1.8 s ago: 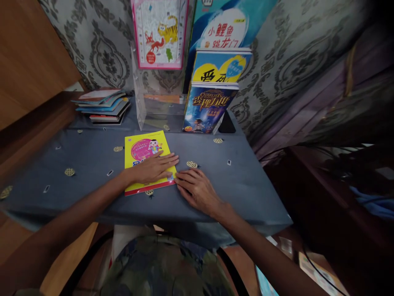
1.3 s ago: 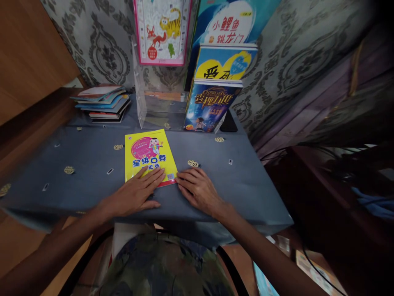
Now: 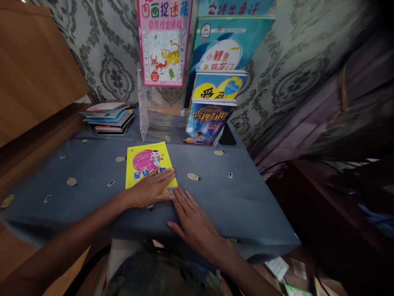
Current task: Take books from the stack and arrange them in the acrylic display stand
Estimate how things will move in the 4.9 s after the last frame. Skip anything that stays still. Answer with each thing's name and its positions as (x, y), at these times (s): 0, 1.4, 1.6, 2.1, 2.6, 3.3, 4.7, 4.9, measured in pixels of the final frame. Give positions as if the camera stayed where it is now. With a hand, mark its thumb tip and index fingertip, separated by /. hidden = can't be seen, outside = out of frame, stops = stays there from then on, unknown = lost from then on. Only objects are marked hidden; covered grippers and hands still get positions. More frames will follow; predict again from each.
yellow math workbook: (150, 169) (140, 176) stops
left hand: (173, 197)/(176, 175) (166, 154)/(163, 156) (164, 153)/(162, 156) (163, 152)/(161, 157) (163, 152)/(161, 157) (164, 154)/(162, 158) (151, 212)/(163, 188) (156, 209)/(166, 188)
right hand: (168, 222)/(168, 194) (176, 152)/(172, 143) (175, 153)/(172, 143) (173, 154)/(171, 141) (172, 154)/(172, 138) (171, 153)/(169, 140) (167, 157)/(162, 149) (165, 158)/(160, 152)

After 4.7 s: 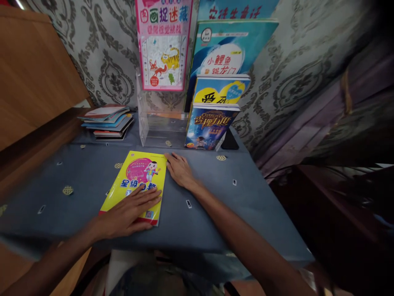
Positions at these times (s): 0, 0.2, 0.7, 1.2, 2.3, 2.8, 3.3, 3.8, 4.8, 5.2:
left hand: (151, 225)/(163, 199) (156, 221)/(166, 199) (168, 210)/(168, 202) (164, 209)/(169, 205) (164, 219)/(172, 207) (164, 183)/(169, 172) (167, 181)/(171, 168) (136, 190)/(136, 175) unknown
right hand: (166, 164)/(162, 156) (165, 165)/(159, 159) (168, 183)/(159, 178) (176, 203)/(165, 192) (176, 228)/(167, 223) (177, 231)/(166, 225) (176, 227)/(168, 222) (178, 224)/(169, 223) (145, 191)/(145, 175) (161, 172)/(165, 166)

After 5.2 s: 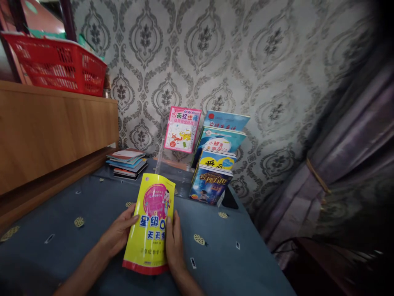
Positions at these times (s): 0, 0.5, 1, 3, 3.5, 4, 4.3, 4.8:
yellow math workbook: (152, 222) (158, 232) (160, 225) (186, 111) (187, 115) (187, 120) (187, 123) (185, 126)
left hand: (143, 217)/(147, 205) (151, 209)/(145, 214) (151, 212)/(152, 212) (175, 115)/(174, 117) (178, 115)/(176, 118) (178, 118)/(176, 121) (177, 120)/(178, 123) unknown
right hand: (169, 218)/(172, 212) (181, 210)/(172, 223) (181, 217)/(173, 212) unknown

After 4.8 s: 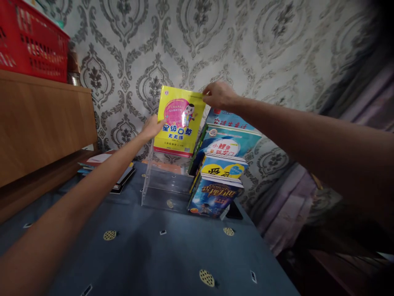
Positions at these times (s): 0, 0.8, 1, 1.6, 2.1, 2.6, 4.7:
right hand: (206, 99)/(202, 96) (208, 102)/(204, 102) (206, 102)/(205, 106) (205, 101)/(208, 106) (203, 102)/(206, 107) (204, 103)/(204, 106) (208, 106)/(203, 95)

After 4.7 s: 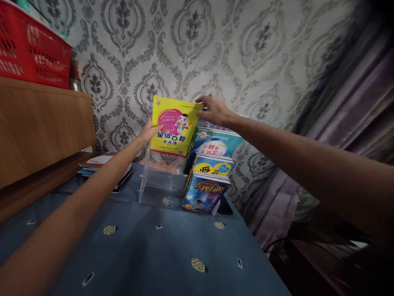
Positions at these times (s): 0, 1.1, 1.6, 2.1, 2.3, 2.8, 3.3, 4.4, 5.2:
brown book with pale pink cover panel: (101, 160) hidden (102, 168) (92, 230) (104, 261) (135, 278) (135, 277) (135, 269) (134, 271)
right hand: (198, 112)/(194, 101) (155, 255)/(146, 253) (154, 255)/(145, 253) (152, 253)/(144, 251) (155, 245)/(147, 240) (158, 250)/(153, 240) (156, 255)/(150, 248) (138, 230)/(133, 218) (165, 256)/(155, 244)

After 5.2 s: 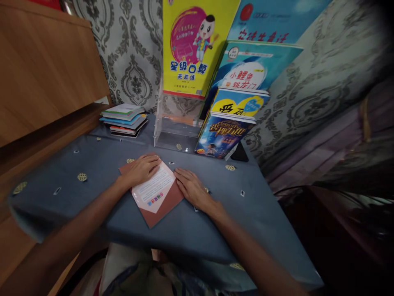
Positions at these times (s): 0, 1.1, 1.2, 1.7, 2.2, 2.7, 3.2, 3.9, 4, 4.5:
left hand: (159, 167)/(163, 163) (169, 191)/(187, 192) (174, 192)/(187, 193) (161, 212)/(174, 208) (145, 237)/(153, 226) (139, 228)/(157, 220) (119, 182)/(129, 173) (119, 183)/(129, 173) (118, 184)/(130, 173) (123, 186)/(135, 174)
right hand: (177, 180)/(169, 173) (187, 175)/(179, 170) (186, 177)/(179, 172) (180, 183)/(176, 174) (139, 261)/(139, 213) (177, 217)/(176, 190) (176, 216)/(172, 192) (142, 164)/(141, 156) (149, 162)/(149, 154) (166, 175)/(162, 161)

